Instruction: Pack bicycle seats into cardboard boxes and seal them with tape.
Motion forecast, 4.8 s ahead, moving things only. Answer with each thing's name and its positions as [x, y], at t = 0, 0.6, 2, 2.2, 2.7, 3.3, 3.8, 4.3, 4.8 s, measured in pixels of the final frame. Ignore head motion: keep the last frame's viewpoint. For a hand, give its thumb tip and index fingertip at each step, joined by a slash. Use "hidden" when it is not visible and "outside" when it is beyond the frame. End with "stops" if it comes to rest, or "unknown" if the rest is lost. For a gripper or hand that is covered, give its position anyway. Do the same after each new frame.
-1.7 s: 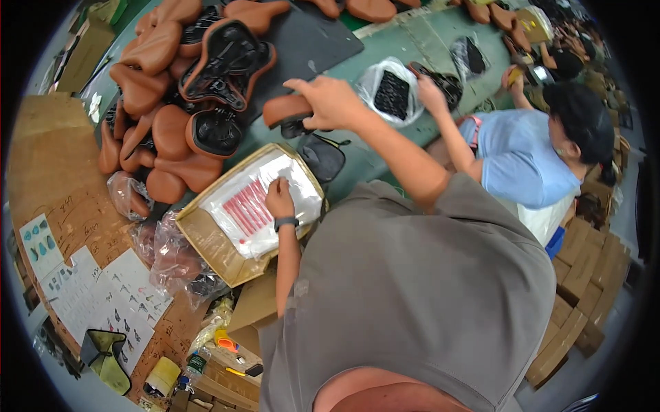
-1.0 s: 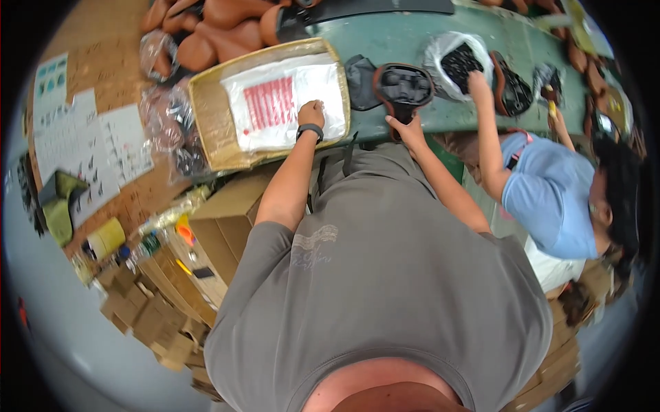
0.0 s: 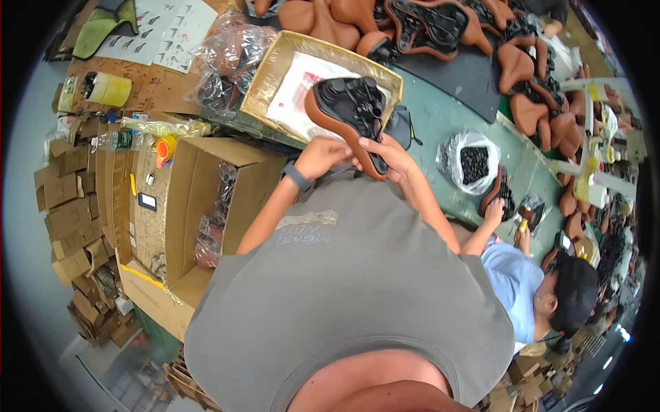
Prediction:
brown bicycle seat: [349, 113] [377, 98] [265, 10] stops
brown bicycle seat: hidden hidden [417, 150] [420, 152] [416, 157] [419, 160] [416, 170] [375, 108] [366, 99]
clear plastic bag: [325, 129] [335, 63] [267, 4] stops
clear plastic bag: hidden hidden hidden hidden hidden [340, 103] [330, 104] [323, 103] [330, 124]
left hand: [347, 148]/[350, 153] [321, 60]/[325, 60] [365, 130]/[360, 128] [392, 135]/[389, 126] [418, 163]/[430, 131] [383, 122]/[381, 120] [352, 119]/[349, 119] [329, 116]/[332, 118] [327, 130]/[339, 132]
right hand: [362, 139]/[356, 140] [375, 122]/[389, 92] [405, 183]/[434, 171] [408, 184]/[435, 176] [398, 184]/[424, 179] [410, 187]/[423, 183] [406, 176]/[402, 177] [377, 139]/[374, 126] [365, 123]/[361, 121]

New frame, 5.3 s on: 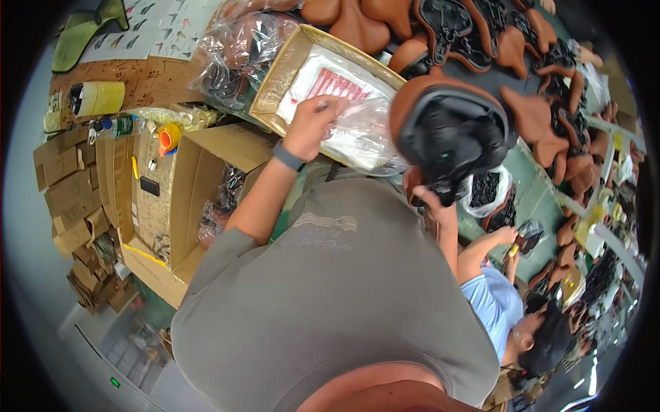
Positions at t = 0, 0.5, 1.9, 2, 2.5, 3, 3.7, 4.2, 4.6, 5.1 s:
brown bicycle seat: [452, 132] [365, 46] outside stops
brown bicycle seat: hidden hidden [454, 182] [446, 169] [368, 132] [369, 135] [416, 149] outside outside outside
brown bicycle seat: [410, 57] [410, 57] [410, 57] [410, 57] [410, 57] [410, 57] [410, 57] [431, 73] [419, 80] [448, 136]
clear plastic bag: [366, 134] [344, 24] outside stops
clear plastic bag: hidden hidden [340, 98] [342, 96] [335, 132] [337, 163] [350, 135] outside outside outside
left hand: [337, 97]/[344, 103] outside [355, 118]/[357, 116] [354, 127]/[353, 125] [356, 171]/[355, 169] [351, 169]/[350, 165] [337, 126]/[342, 128] outside [336, 72]/[333, 59] [385, 136]/[381, 132]
right hand: [420, 179]/[423, 155] [401, 71]/[395, 64] [470, 228]/[428, 206] [435, 229]/[429, 199] [365, 183]/[359, 170] [372, 196]/[366, 178] [408, 212]/[426, 170] [451, 84]/[461, 80] [410, 54]/[430, 28] [450, 164]/[468, 162]

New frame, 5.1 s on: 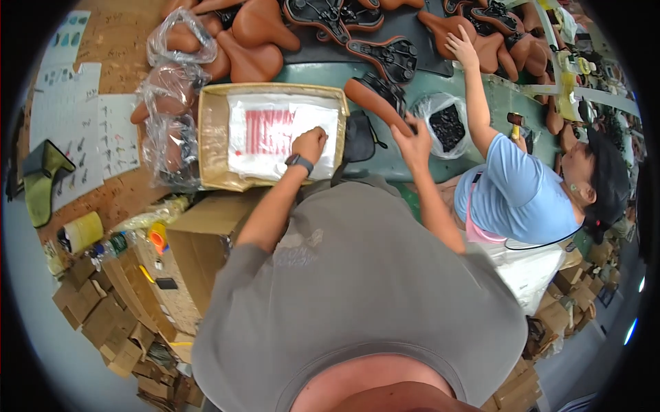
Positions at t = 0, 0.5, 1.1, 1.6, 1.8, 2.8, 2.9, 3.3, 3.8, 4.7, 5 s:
brown bicycle seat: [379, 103] [388, 162] [299, 131] [289, 119] [357, 95] [141, 79] [141, 79] [141, 79] hidden hidden hidden
brown bicycle seat: [388, 58] [388, 58] [388, 58] [388, 58] [388, 58] [393, 70] [388, 74] [385, 146] [400, 144] [306, 130] [195, 75]
clear plastic bag: [278, 132] [281, 131] [279, 171] [299, 175] [288, 144] [133, 87] [133, 87] [133, 87] hidden hidden hidden
clear plastic bag: hidden hidden hidden hidden hidden hidden hidden [278, 132] [270, 135] [299, 128] [170, 90]
left hand: [327, 137]/[322, 136] [312, 134]/[315, 136] [295, 185]/[302, 182] [304, 169]/[304, 167] [223, 157]/[229, 149] [193, 102]/[181, 96] [265, 122]/[264, 117] [325, 137]/[320, 139] [273, 142]/[278, 143] [307, 163]/[313, 156] [82, 122]/[90, 117]
right hand: [393, 128]/[410, 115] [390, 181]/[391, 178] [319, 169]/[313, 168] [312, 167]/[302, 156] [351, 138]/[339, 132] [368, 68]/[364, 52] [365, 77]/[362, 56] [393, 181]/[410, 162] [403, 196]/[393, 178] [330, 167]/[330, 123] [342, 65]/[351, 57]

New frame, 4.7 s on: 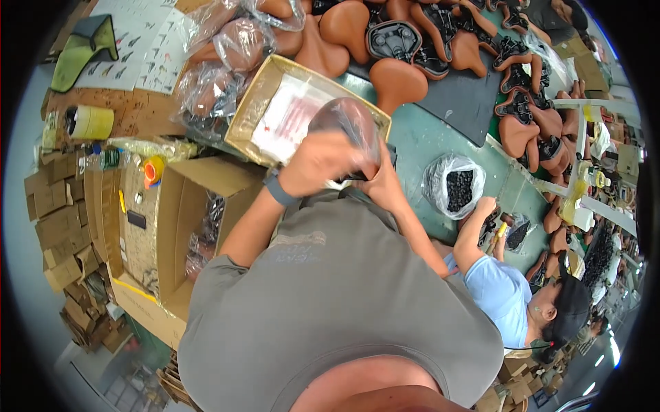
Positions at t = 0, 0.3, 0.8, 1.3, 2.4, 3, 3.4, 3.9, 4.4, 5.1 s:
brown bicycle seat: [345, 136] [270, 41] [205, 20] stops
brown bicycle seat: [397, 82] [397, 82] [401, 104] [425, 183] [357, 138] [357, 137] [400, 137] [302, 99] [212, 9] outside
clear plastic bag: [340, 132] [240, 43] [208, 16] stops
clear plastic bag: hidden hidden hidden [312, 130] [322, 167] [334, 178] [333, 153] [301, 101] [212, 6] outside
clear plastic bag: hidden hidden hidden hidden hidden hidden hidden hidden [158, 27] [251, 103]
left hand: [350, 161]/[358, 157] [156, 19]/[165, 20] [314, 118]/[315, 116] [347, 153]/[343, 151] [328, 174]/[333, 175] [342, 176]/[343, 176] [305, 142]/[310, 137] [292, 145]/[301, 132] [179, 66]/[177, 60] [282, 133]/[279, 128]
right hand: [355, 177]/[370, 140] [400, 96]/[408, 93] [396, 134]/[426, 126] [424, 212]/[419, 203] [359, 187]/[355, 168] [362, 196]/[357, 172] [382, 202]/[381, 171] [331, 148]/[341, 96] [229, 30]/outside [372, 28]/[385, 17]

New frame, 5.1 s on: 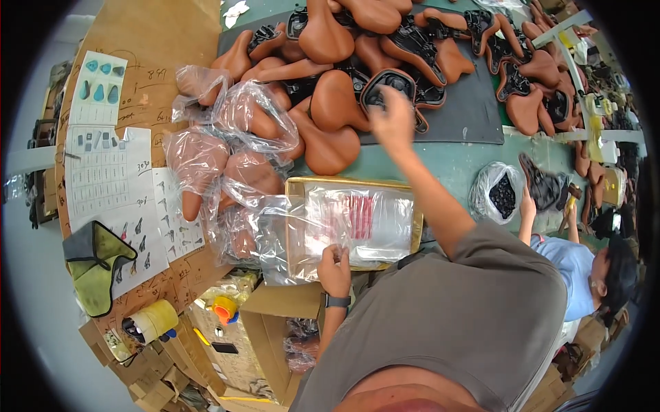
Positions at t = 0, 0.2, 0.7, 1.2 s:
brown bicycle seat: [390, 95] [389, 99] [435, 116] [495, 212]
clear plastic bag: [299, 235] [314, 228] [368, 222] [393, 238]
left hand: [345, 251]/[339, 247] [362, 241]/[356, 246] [417, 245]/[414, 238] [423, 241]/[424, 233]
right hand: [375, 107]/[381, 86] [411, 131]/[428, 112] [480, 157]/[443, 168] [497, 282]/[497, 250]

